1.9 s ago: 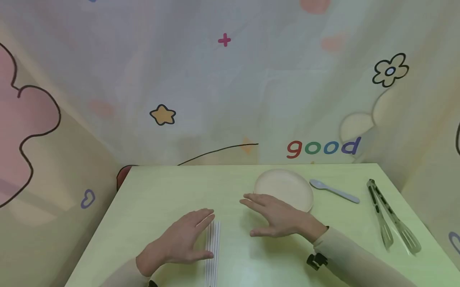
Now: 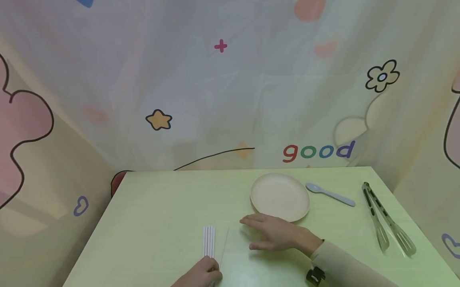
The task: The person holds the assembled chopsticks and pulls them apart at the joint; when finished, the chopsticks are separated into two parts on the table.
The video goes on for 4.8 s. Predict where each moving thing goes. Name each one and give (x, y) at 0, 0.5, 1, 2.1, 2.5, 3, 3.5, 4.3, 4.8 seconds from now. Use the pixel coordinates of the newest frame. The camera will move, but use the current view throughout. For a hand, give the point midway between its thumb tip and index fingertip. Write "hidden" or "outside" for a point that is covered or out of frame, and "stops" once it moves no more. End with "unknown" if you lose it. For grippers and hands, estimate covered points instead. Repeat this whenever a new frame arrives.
white chopstick half: (219, 273) (219, 275) (223, 274) (225, 273) (221, 272) (219, 261) (217, 249) (223, 225) (228, 218)
white chopstick half: (226, 242) (230, 242) (240, 245) (243, 244) (241, 243) (242, 234) (244, 226) (254, 213) (261, 210)
left hand: (225, 272) (227, 276) (226, 275) (229, 276) (223, 268) (224, 258) (221, 243) (226, 223) (231, 215)
right hand: (246, 227) (242, 229) (240, 231) (244, 236) (244, 231) (246, 224) (248, 217) (258, 207) (264, 206)

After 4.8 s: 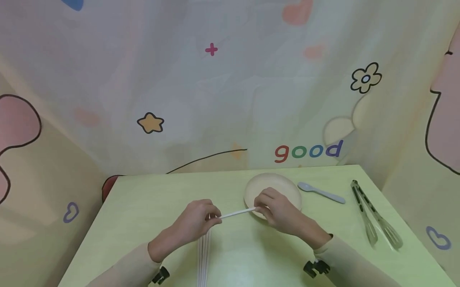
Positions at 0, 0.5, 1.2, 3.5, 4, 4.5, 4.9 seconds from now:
white chopstick half: (221, 218) (224, 210) (223, 209) (194, 206) (203, 208) (210, 211) (217, 215)
white chopstick half: (254, 209) (258, 206) (256, 207) (281, 207) (284, 215) (283, 227) (284, 237)
left hand: (224, 215) (227, 207) (227, 206) (199, 203) (208, 205) (215, 209) (221, 212)
right hand: (256, 205) (260, 203) (257, 204) (283, 203) (283, 211) (281, 222) (282, 232)

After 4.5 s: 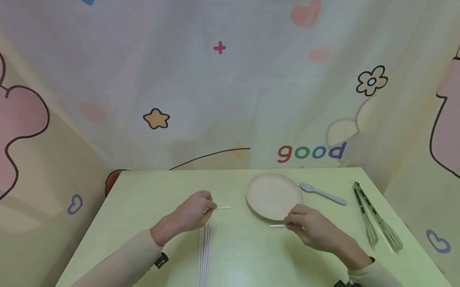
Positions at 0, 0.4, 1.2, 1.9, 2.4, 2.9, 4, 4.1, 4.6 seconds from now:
white chopstick half: (214, 208) (221, 212) (230, 227) (235, 236) (236, 238) stops
white chopstick half: (286, 226) (287, 236) (282, 255) (283, 265) stops
left hand: (219, 206) (224, 209) (233, 222) (237, 229) stops
right hand: (285, 221) (285, 231) (282, 248) (282, 257) stops

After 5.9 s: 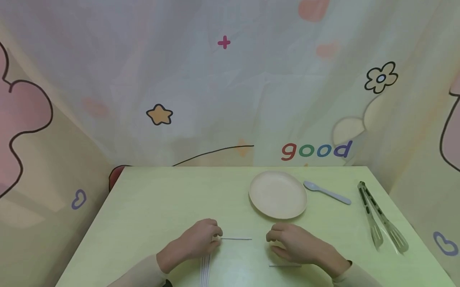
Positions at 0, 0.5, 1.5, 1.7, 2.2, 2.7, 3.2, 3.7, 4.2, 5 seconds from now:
left hand: (223, 233) (216, 248) (216, 272) (216, 273) (215, 273) (215, 273) (214, 274) (215, 274) (214, 275) (210, 268)
right hand: (269, 239) (256, 233) (232, 228) (230, 227) (225, 225) (221, 225) (219, 224) (218, 222) (218, 224) (223, 218)

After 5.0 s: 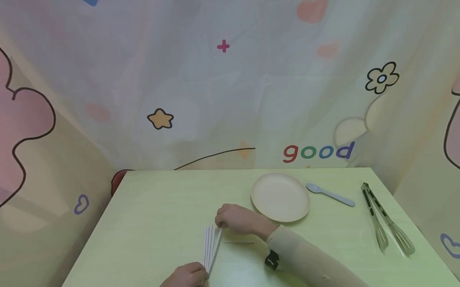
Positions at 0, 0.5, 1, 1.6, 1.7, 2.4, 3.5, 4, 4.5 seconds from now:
white chopstick half: (209, 271) (201, 253) (202, 238) (213, 225) (214, 223) (222, 216) (230, 213) (232, 213) (193, 204)
white chopstick half: (219, 236) (225, 224) (232, 221) (246, 216) (247, 216) (256, 213) (264, 212) (264, 213) (306, 204)
left hand: (212, 272) (203, 251) (201, 237) (209, 223) (211, 220) (220, 213) (233, 210) (235, 210) (201, 202)
right hand: (224, 221) (233, 213) (240, 213) (252, 211) (254, 212) (262, 210) (265, 208) (264, 207) (300, 203)

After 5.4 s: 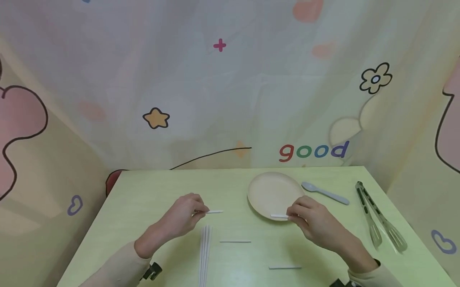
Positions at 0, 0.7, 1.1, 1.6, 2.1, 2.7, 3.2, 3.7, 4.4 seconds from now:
white chopstick half: (206, 212) (212, 213) (214, 213) (218, 214) (222, 218) (227, 222) (232, 228) (234, 234) (236, 237)
white chopstick half: (287, 216) (288, 226) (287, 230) (287, 234) (288, 239) (286, 245) (285, 254) (284, 258) (284, 263)
left hand: (211, 209) (215, 210) (217, 210) (220, 211) (224, 213) (229, 217) (232, 223) (234, 226) (238, 229)
right hand: (285, 212) (286, 222) (285, 226) (285, 230) (286, 234) (285, 240) (284, 247) (282, 251) (282, 256)

